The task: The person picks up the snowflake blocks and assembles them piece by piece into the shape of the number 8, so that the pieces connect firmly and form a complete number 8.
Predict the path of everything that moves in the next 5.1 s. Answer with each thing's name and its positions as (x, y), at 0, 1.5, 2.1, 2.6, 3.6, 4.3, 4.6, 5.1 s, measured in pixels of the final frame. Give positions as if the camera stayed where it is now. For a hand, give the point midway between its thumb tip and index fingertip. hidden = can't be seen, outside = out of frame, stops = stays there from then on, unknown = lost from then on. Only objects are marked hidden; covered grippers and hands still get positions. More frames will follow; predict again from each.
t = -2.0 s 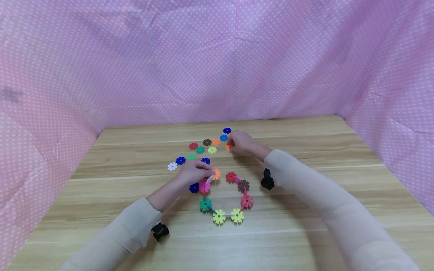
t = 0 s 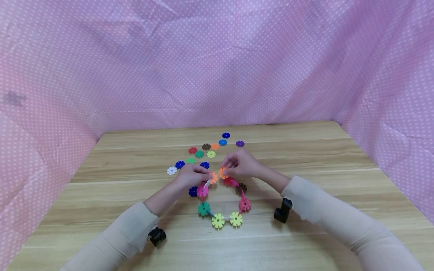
multicolored snowflake block ring: (224, 201) (223, 201) (223, 201) (220, 200) (199, 211) (200, 210) (200, 210) (205, 210)
orange snowflake block: (223, 173) (220, 175) (216, 177) (210, 177) (192, 184) (193, 183) (193, 184) (197, 183)
dark blue snowflake block: (193, 192) (193, 192) (193, 192) (193, 192) (193, 190) (193, 189) (194, 188) (207, 186)
left hand: (210, 178) (207, 178) (206, 179) (203, 179) (183, 186) (184, 185) (184, 185) (187, 184)
right hand: (221, 173) (218, 176) (215, 178) (208, 179) (193, 192) (190, 189) (191, 189) (205, 187)

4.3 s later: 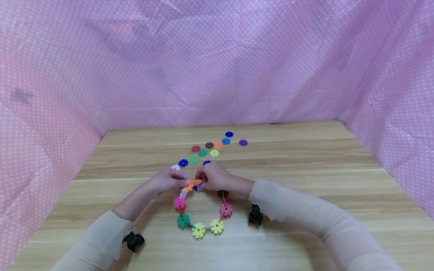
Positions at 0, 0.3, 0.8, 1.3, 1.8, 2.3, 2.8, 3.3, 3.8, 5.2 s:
multicolored snowflake block ring: (203, 209) (204, 209) (208, 209) (225, 208) (228, 206) (227, 206) (225, 203) (231, 203) stops
orange snowflake block: (197, 182) (197, 182) (200, 182) (212, 180) (217, 179) (216, 180) (215, 177) (216, 180) stops
dark blue snowflake block: (197, 187) (198, 187) (210, 185) (231, 182) (227, 177) (226, 177) (223, 175) stops
left hand: (187, 184) (188, 184) (191, 183) (205, 182) (208, 182) (209, 182) (208, 178) (211, 179) (221, 176) (219, 175)
right hand: (193, 188) (195, 188) (208, 186) (229, 183) (227, 176) (225, 177) (222, 176) (224, 175) (225, 175) (246, 145)

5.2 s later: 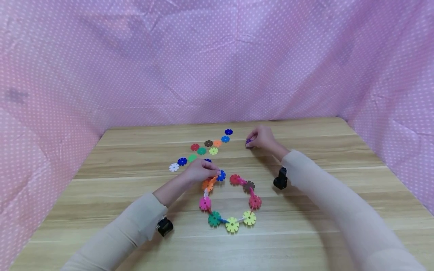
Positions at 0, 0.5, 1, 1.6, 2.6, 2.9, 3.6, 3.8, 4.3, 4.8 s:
multicolored snowflake block ring: (231, 202) (231, 202) (230, 202) (231, 201) (231, 200) (230, 200) (230, 200) (232, 201) (241, 200) (249, 191)
orange snowflake block: (214, 181) (213, 180) (212, 180) (213, 179) (212, 180) (209, 180) (212, 181) (215, 182) (220, 186) (227, 184)
purple snowflake block: (249, 143) (239, 165) (228, 174) (225, 172) (227, 175) (224, 175) (226, 176) (228, 177) (232, 176) (233, 171)
right hand: (246, 144) (238, 165) (228, 176) (224, 174) (232, 175) (235, 174) (234, 173) (234, 174) (236, 170) (244, 163)

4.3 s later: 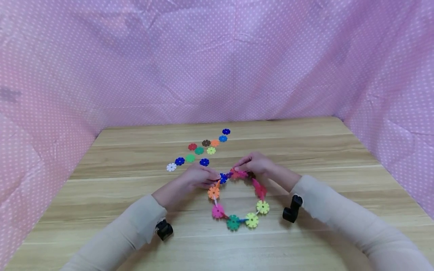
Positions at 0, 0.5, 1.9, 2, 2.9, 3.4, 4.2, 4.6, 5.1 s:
multicolored snowflake block ring: (238, 199) (246, 190) (265, 180) (265, 180) (261, 179) (257, 180) (254, 180) stops
orange snowflake block: (218, 185) (225, 183) (246, 184) (246, 183) (243, 183) (237, 184) (235, 183) (237, 184) (239, 186)
dark blue snowflake block: (223, 178) (226, 175) (242, 176) (242, 176) (238, 177) (234, 176) (232, 175) (231, 177) (232, 180)
yellow snowflake block: hidden hidden (182, 185) (182, 185) (183, 185) (204, 178) (223, 172) (225, 171) (228, 173)
left hand: (218, 178) (222, 178) (192, 174) (187, 177) (179, 189) (202, 180) (221, 173) (222, 171) (226, 171)
right hand: (234, 170) (242, 162) (245, 177) (246, 177) (242, 177) (237, 176) stops

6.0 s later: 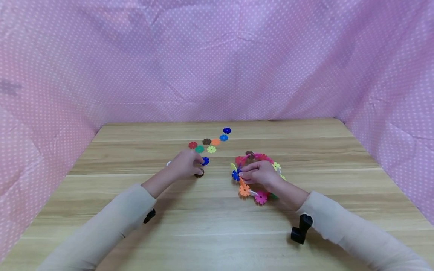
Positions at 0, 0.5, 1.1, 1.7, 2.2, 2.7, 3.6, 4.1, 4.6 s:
multicolored snowflake block ring: (258, 178) (259, 178) (259, 179) (258, 179) (258, 178) (258, 179) (262, 180) (264, 183) (263, 186)
brown snowflake block: (200, 172) (200, 173) (221, 164) (226, 164) (226, 164) (229, 164) (235, 161) (235, 162) (235, 164)
left hand: (202, 170) (199, 175) (219, 163) (225, 162) (224, 163) (228, 163) stops
right hand: (240, 175) (239, 177) (239, 178) (239, 177) (239, 177) (240, 178) (243, 175) (236, 154) (235, 162)

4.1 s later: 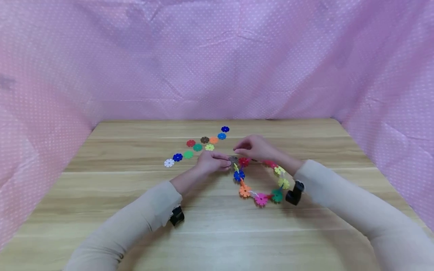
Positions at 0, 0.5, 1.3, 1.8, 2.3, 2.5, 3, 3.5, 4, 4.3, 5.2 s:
dark blue snowflake block: (203, 159) (203, 159) (203, 159) (204, 159) (219, 156) (225, 157) (228, 160) (229, 159) (228, 159) (229, 158) (233, 157)
left hand: (230, 162) (229, 163) (196, 157) (202, 161) (216, 157) (222, 157) (226, 160) (227, 159) (227, 159) (225, 157) (174, 158)
right hand: (235, 152) (233, 161) (235, 162) (236, 162) (236, 162) (235, 161) (234, 163) (234, 161) (233, 160) (232, 159) (236, 159)

